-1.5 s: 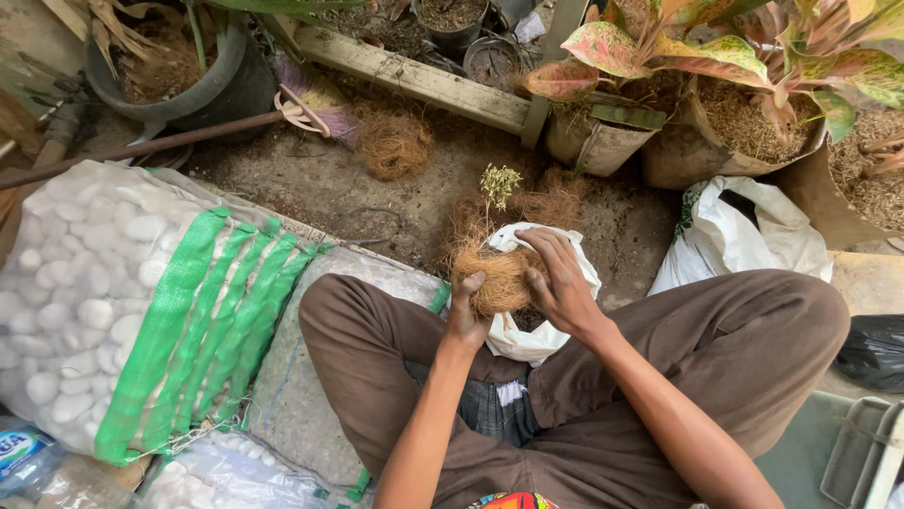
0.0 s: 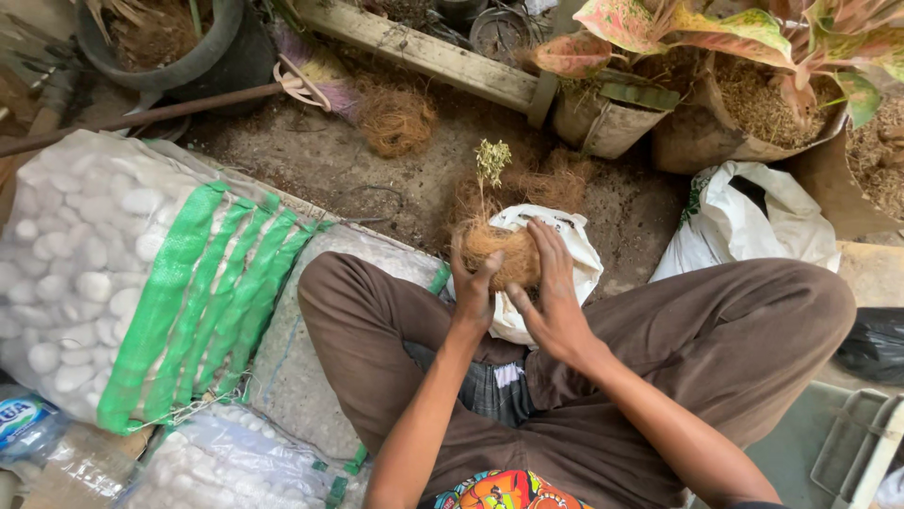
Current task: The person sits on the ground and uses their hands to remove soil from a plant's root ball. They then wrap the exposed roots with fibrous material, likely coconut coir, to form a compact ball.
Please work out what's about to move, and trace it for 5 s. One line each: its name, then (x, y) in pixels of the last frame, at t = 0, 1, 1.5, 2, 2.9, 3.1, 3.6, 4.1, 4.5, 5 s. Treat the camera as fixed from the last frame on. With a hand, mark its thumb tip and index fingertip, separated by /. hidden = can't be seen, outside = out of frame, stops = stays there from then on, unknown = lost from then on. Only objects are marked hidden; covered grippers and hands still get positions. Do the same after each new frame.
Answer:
small plant with coir-wrapped root ball: (501, 256) (549, 267) (559, 267) (570, 264) (584, 256) (587, 253) (616, 235) (587, 250) (567, 260) (551, 268)
small tuft of brown coir: hidden hidden (512, 264) (515, 256) (433, 242) (424, 240) (469, 232) (519, 255) (517, 257) (510, 266)
left hand: (496, 256)/(473, 221) (569, 292)/(539, 236) (482, 254)/(510, 247) (475, 243)/(506, 239) (439, 235)/(436, 228) (415, 229)/(418, 216) (488, 253)/(473, 235) (511, 265)/(506, 242) (500, 245)/(513, 238) (502, 249)/(529, 237)
right hand: (507, 285)/(535, 227) (584, 244)/(547, 242) (611, 239)/(546, 230) (622, 238)/(556, 223) (637, 229)/(573, 214) (641, 226)/(577, 210) (675, 218)/(610, 193) (642, 226)/(576, 206) (617, 233)/(552, 221) (601, 240)/(537, 232)

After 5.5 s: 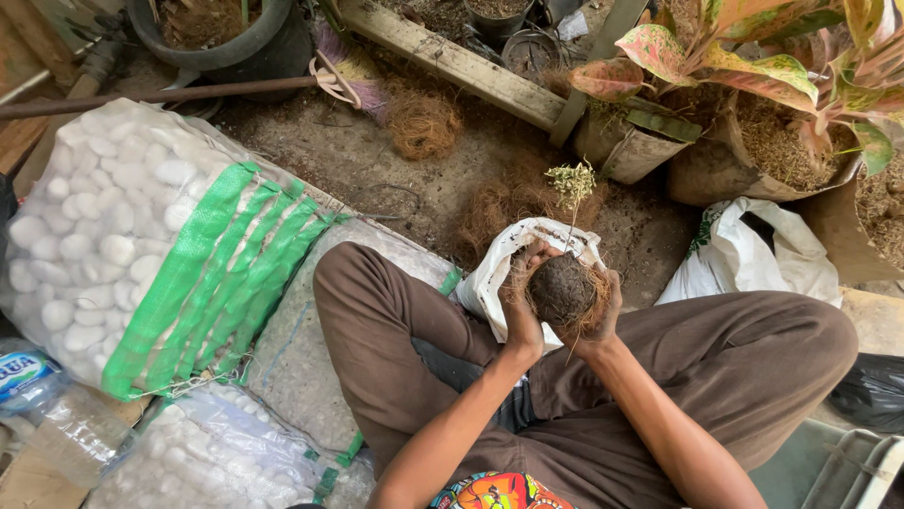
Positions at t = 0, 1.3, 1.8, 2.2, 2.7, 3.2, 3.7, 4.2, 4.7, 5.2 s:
small plant with coir-wrapped root ball: (564, 288) (546, 277) (558, 278) (563, 280) (553, 275) (555, 281) (562, 279) (558, 286) (556, 283) (541, 283)
left hand: (522, 261)/(545, 248) (527, 261)/(545, 249) (506, 268)/(522, 239) (547, 312)/(541, 249) (521, 266)/(543, 243) (534, 285)/(550, 255) (534, 264)/(554, 243) (525, 253)/(547, 242) (530, 262)/(549, 245) (520, 262)/(547, 255)
right hand: (616, 266)/(553, 254) (565, 271)/(554, 244) (604, 268)/(577, 243) (597, 273)/(569, 250) (586, 261)/(567, 241) (580, 266)/(563, 246) (590, 261)/(571, 244) (582, 270)/(563, 252) (578, 268)/(572, 243) (563, 267)/(557, 253)

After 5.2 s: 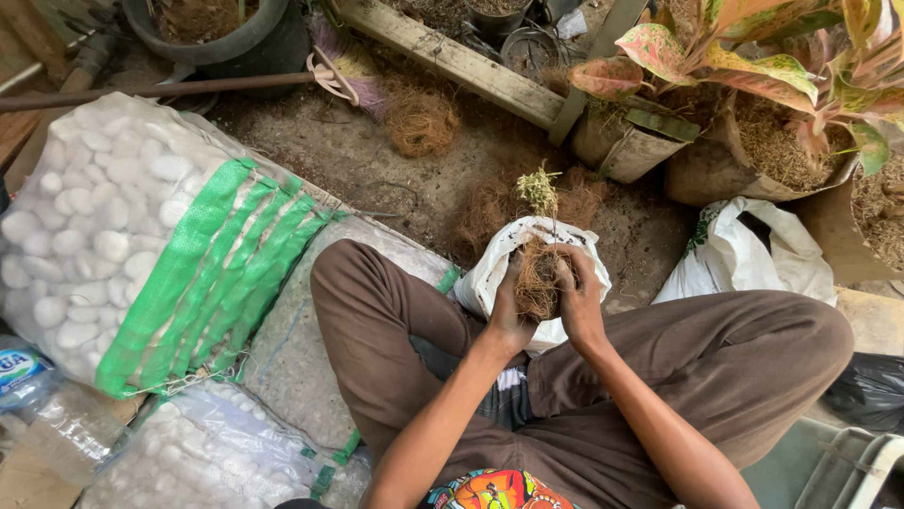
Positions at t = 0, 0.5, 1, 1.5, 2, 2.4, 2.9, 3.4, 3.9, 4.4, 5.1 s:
small plant with coir-wrapped root ball: (538, 280) (541, 284) (498, 255) (491, 256) (487, 259) (496, 259) (506, 270) (511, 270) (528, 272) (518, 271) (527, 272)
small tuft of brown coir: hidden hidden (539, 276) (536, 268) (536, 262) (573, 207) (502, 263) (507, 268) hidden hidden hidden
left hand: (517, 259)/(543, 252) (534, 266)/(545, 269) (479, 251)/(493, 242) (467, 246)/(490, 235) (467, 252)/(489, 239) (473, 248)/(483, 237) (526, 272)/(515, 242) (481, 267)/(502, 246) (517, 270)/(518, 253) (527, 280)/(523, 258) (513, 295)/(523, 262)
right hand: (560, 264)/(554, 251) (564, 265)/(554, 260) (613, 229)/(599, 224) (524, 286)/(533, 259) (543, 257)/(540, 244) (578, 244)/(587, 233) (525, 301)/(531, 252) (525, 274)/(533, 246) (527, 271)/(545, 258) (504, 297)/(522, 254) (518, 290)/(560, 220)

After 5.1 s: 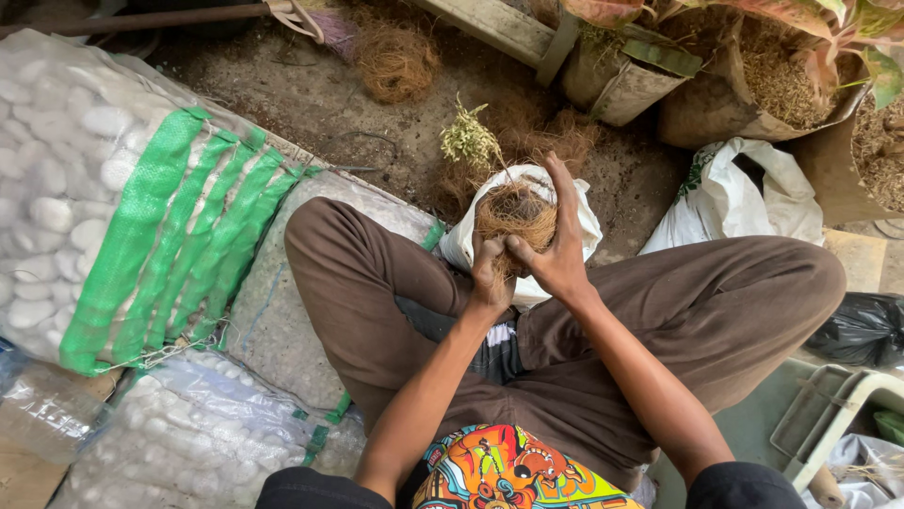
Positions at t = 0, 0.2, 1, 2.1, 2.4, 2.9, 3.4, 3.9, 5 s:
small plant with coir-wrapped root ball: (516, 221) (517, 223) (505, 215) (485, 223) (494, 218) (499, 220) (507, 219) (494, 207) (457, 180)
large loose clump of brown coir: (552, 141) (552, 141) (552, 141) (570, 110) (526, 138) (540, 137) (536, 156) (544, 143) (611, 122)
left hand: (501, 245)/(511, 210) (497, 249)/(508, 207) (511, 240)/(499, 201) (462, 228)/(480, 209) (473, 223)/(483, 198) (479, 229)/(478, 199) (486, 231)/(486, 199) (470, 213)/(489, 191) (441, 191)/(461, 170)
right hand: (508, 239)/(552, 162) (507, 250)/(542, 171) (532, 226)/(530, 181) (587, 148)/(579, 147) (536, 173)/(537, 165) (542, 172)/(545, 156) (526, 192)/(526, 166) (538, 169)/(538, 162) (627, 140)/(621, 141)

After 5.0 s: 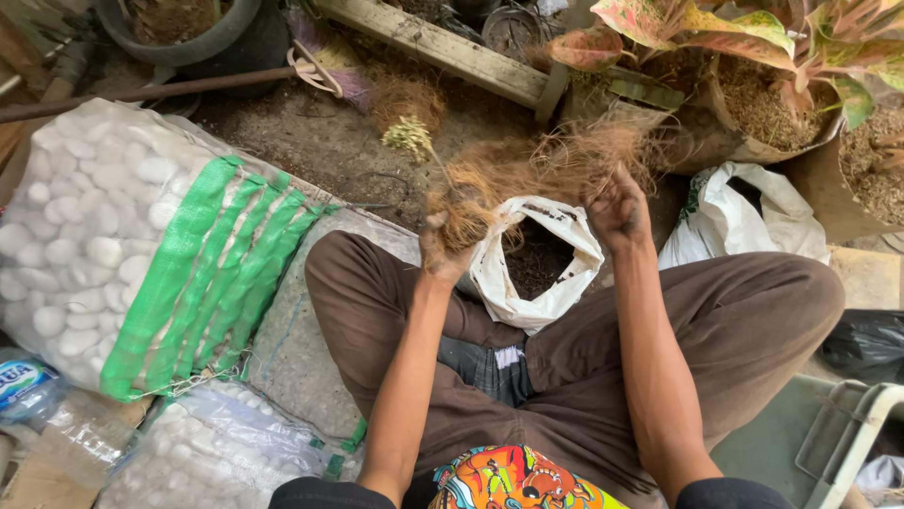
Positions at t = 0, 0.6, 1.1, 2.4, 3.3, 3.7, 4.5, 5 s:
small plant with coir-wrapped root ball: (460, 209) (465, 214) (492, 218) (494, 222) (489, 228) (484, 227) (484, 224) (470, 220)
large loose clump of brown coir: (600, 151) (666, 156) (692, 146) (502, 198) (492, 217) (484, 216) stops
left hand: (446, 219)/(464, 200) (442, 213)/(462, 200) (476, 223)/(489, 213) (485, 233)/(487, 211) (467, 217)/(476, 195) (464, 217)/(476, 199) (478, 228)/(471, 201) (490, 225)/(467, 213)
right hand: (616, 167)/(611, 167) (677, 169)/(679, 163) (702, 173)/(703, 158) (504, 240)/(489, 213) (477, 247)/(489, 199) (499, 239)/(488, 215) (508, 237)/(500, 202) (534, 228)/(548, 182)

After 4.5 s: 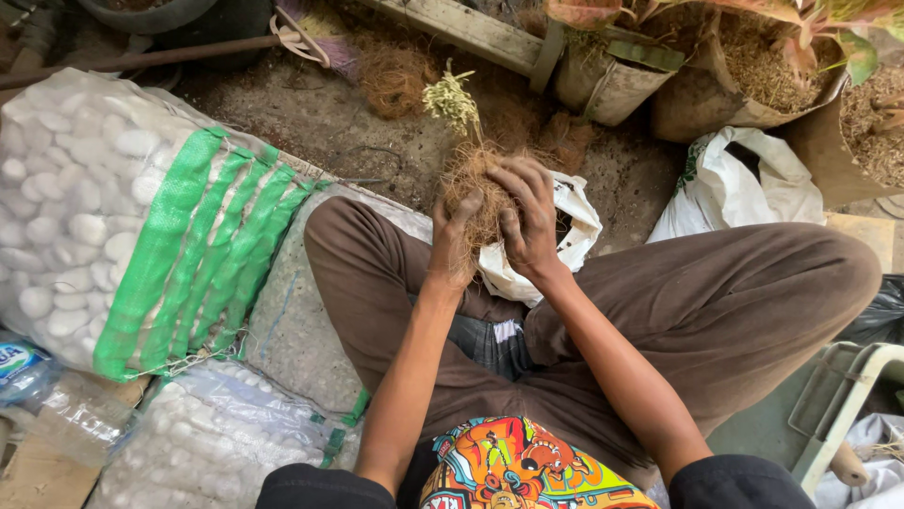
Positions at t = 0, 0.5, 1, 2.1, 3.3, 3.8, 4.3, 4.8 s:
small plant with coir-wrapped root ball: (480, 198) (466, 195) (543, 210) (565, 220) (616, 190) (608, 189) (576, 203) (580, 201)
large loose clump of brown coir: (479, 184) (477, 186) (539, 200) (563, 215) (605, 181) (600, 180) (575, 193) (577, 190)
left hand: (474, 202)/(466, 175) (486, 200)/(462, 187) (551, 240)/(529, 184) (518, 224)/(518, 200) (525, 239)/(533, 225) (480, 155)/(479, 152) (532, 153)/(525, 148) (540, 172)/(554, 147)
right hand: (505, 211)/(497, 174) (533, 200)/(547, 153) (549, 196)/(532, 181) (537, 227)/(541, 203) (645, 170)/(617, 156) (632, 165)/(598, 155) (605, 170)/(571, 164) (612, 172)/(567, 158)

